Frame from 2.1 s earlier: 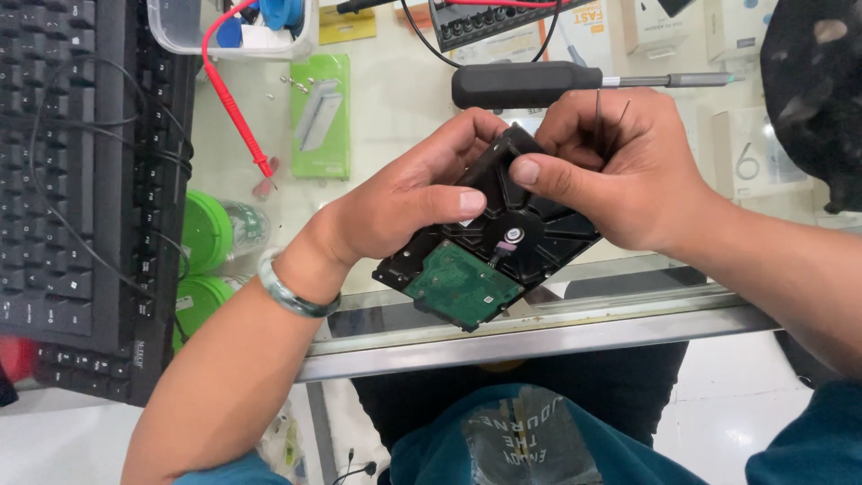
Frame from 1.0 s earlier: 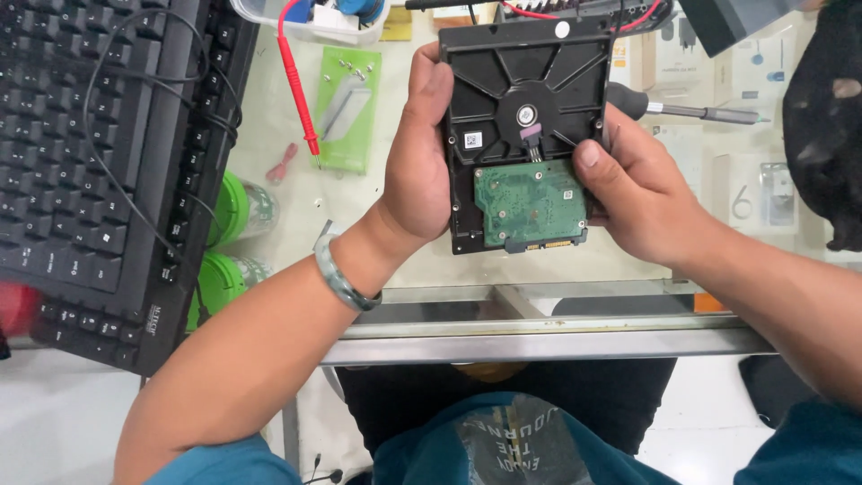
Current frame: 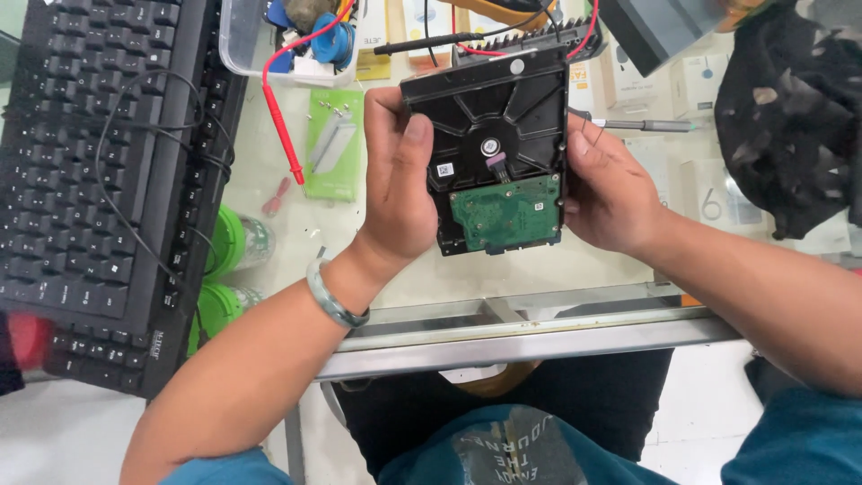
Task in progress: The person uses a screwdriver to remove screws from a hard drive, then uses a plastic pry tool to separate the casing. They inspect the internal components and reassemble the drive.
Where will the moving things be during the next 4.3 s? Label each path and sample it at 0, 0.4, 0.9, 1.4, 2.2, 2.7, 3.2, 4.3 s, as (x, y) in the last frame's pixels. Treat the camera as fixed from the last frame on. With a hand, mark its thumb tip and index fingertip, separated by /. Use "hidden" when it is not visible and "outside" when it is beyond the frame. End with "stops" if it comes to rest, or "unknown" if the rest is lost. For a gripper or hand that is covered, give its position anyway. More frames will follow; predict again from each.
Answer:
hard drive: (492, 159) (493, 156) (485, 154) (470, 154) (436, 168) (417, 173) (419, 166) (427, 172)
metal tweezers: (591, 137) (585, 141) hidden hidden hidden (526, 257) (530, 254) (515, 220)
left hand: (419, 122)/(423, 123) (419, 121)/(436, 103) (406, 107)/(430, 91) (523, 179)/(409, 44) (371, 139)/(431, 65) (408, 204)/(329, 69) (440, 214)/(332, 74) (500, 238)/(320, 121)
right hand: (570, 140)/(526, 145) (582, 150)/(528, 131) (537, 156)/(514, 121) (513, 155)/(487, 120) (521, 267)/(509, 214) (503, 246)/(509, 229) (510, 240)/(510, 229) (539, 232)/(534, 247)

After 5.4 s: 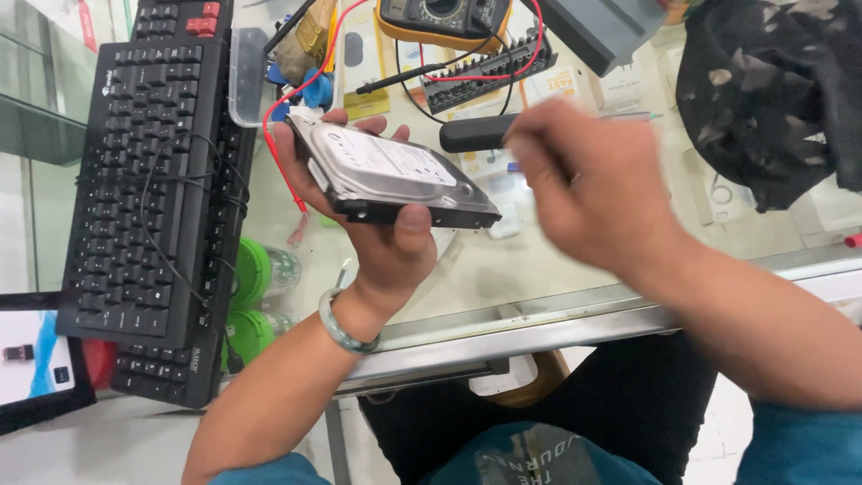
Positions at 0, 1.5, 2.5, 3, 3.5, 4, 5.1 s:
hard drive: (393, 172) (380, 172) (380, 172) (408, 206) (442, 205) (429, 216) (411, 229)
metal tweezers: hidden (525, 196) (541, 216) (551, 252) (551, 272) (556, 275) (565, 113)
left hand: (410, 200)/(286, 131) (399, 192)/(317, 138) (425, 239)/(279, 103) (475, 268)/(345, 154) (498, 261)/(390, 123) (485, 276)/(397, 127) (326, 181)/(466, 93)
right hand: (521, 142)/(517, 147) (499, 217)/(448, 172) (488, 227)/(452, 190) (486, 277)/(467, 174) (498, 265)/(462, 189) (503, 289)/(463, 199) (574, 99)/(570, 89)

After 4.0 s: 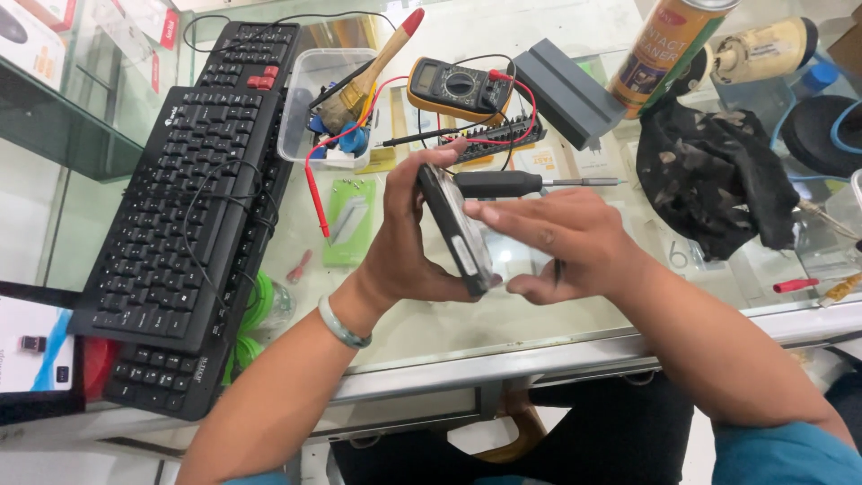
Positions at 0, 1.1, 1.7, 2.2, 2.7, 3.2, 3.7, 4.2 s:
hard drive: (455, 229) (435, 242) (466, 210) (467, 201) (459, 210) (450, 229) (437, 236) (434, 237)
metal tweezers: (556, 272) (551, 175) (561, 198) stops
red multimeter probe: (317, 201) (317, 201) (317, 201) (317, 201) (317, 201) (324, 194) (332, 188) (304, 123)
left hand: (495, 283)/(439, 158) (378, 195)/(485, 144) (414, 178)/(443, 121) (440, 171)/(405, 153) (428, 163)/(402, 151) (328, 158)/(316, 131) (327, 206)/(335, 185) (359, 153)/(322, 126)
right hand: (513, 289)/(484, 215) (558, 166)/(554, 158) (485, 197)/(470, 175) (495, 216)/(499, 202) (478, 233)/(480, 214) (474, 236)/(466, 205) (463, 241)/(452, 210) (457, 240)/(445, 214)

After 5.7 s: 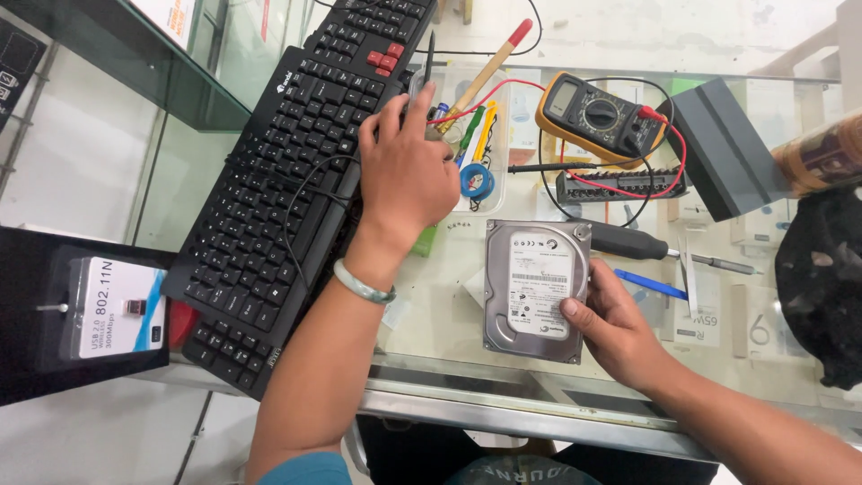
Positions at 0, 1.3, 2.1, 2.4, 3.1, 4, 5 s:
wooden paintbrush with red tip: (478, 81) (485, 91) (486, 81) (486, 85) (460, 70) (463, 86) (447, 94)
green-handled tool: (469, 132) (487, 120) (481, 129) (476, 128) (451, 86) (466, 142) (466, 142)
thin black stick tool: (430, 61) (429, 79) (429, 79) (429, 79) hidden hidden hidden
left hand: (444, 160)/(445, 167) (455, 147)/(462, 155) (473, 178)/(464, 143) (469, 167)/(446, 113) (438, 123)/(418, 87) (449, 165)/(455, 192) (449, 182)/(441, 176)

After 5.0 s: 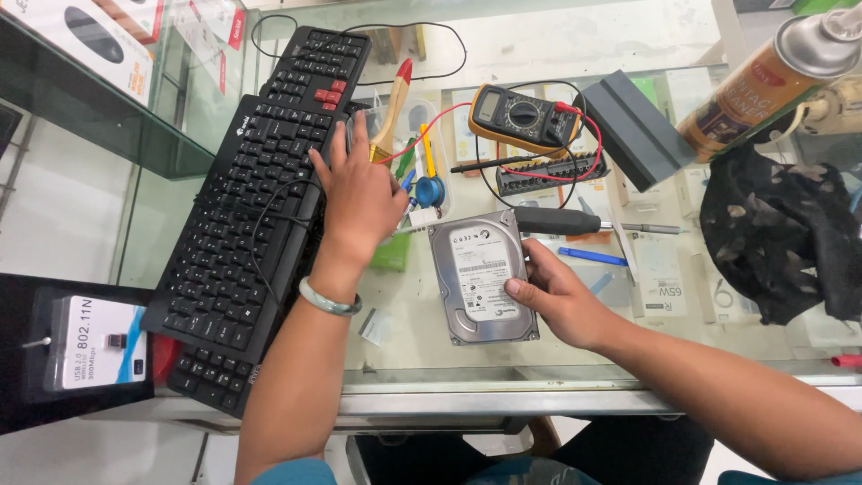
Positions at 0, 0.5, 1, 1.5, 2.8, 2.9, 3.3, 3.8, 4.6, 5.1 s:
hard drive: (483, 279) (543, 224) (537, 225) (547, 226) (531, 244) (534, 243) (534, 242) (532, 243) (543, 227) (531, 232)
small blue screwdriver: (408, 179) (399, 140) (460, 174) (400, 163) (388, 170) stops
left hand: (400, 194)/(393, 190) (383, 160)/(383, 163) (445, 185)/(438, 177) (377, 175)/(374, 184) (398, 199)/(392, 209) (398, 190)/(394, 201) (395, 164)/(394, 162) (398, 165)/(396, 168) (369, 179)/(398, 173) (403, 232)/(398, 211)
right hand: (506, 282)/(492, 259) (586, 226)/(567, 199) (591, 218)/(563, 208) (597, 213)/(568, 205) (578, 229)/(560, 240) (580, 226)/(558, 230) (579, 226)/(558, 227) (579, 226)/(560, 229) (602, 222)/(575, 213) (588, 220)/(560, 211)

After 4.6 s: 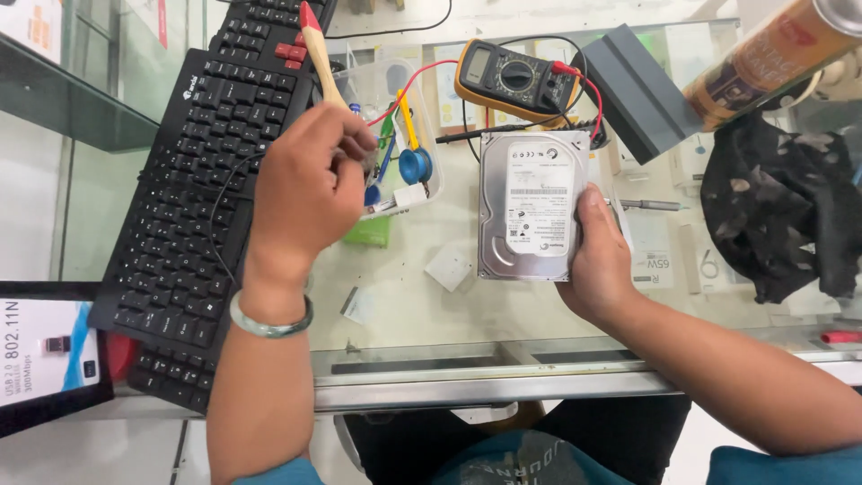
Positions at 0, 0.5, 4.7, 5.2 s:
hard drive: (532, 205) (519, 211) (413, 208) (465, 217)
left hand: (338, 156)/(372, 148) (380, 215)/(374, 191) (423, 174)/(443, 219) (466, 180)/(504, 222)
right hand: (595, 200)/(567, 190) (581, 198)/(551, 188) outside outside

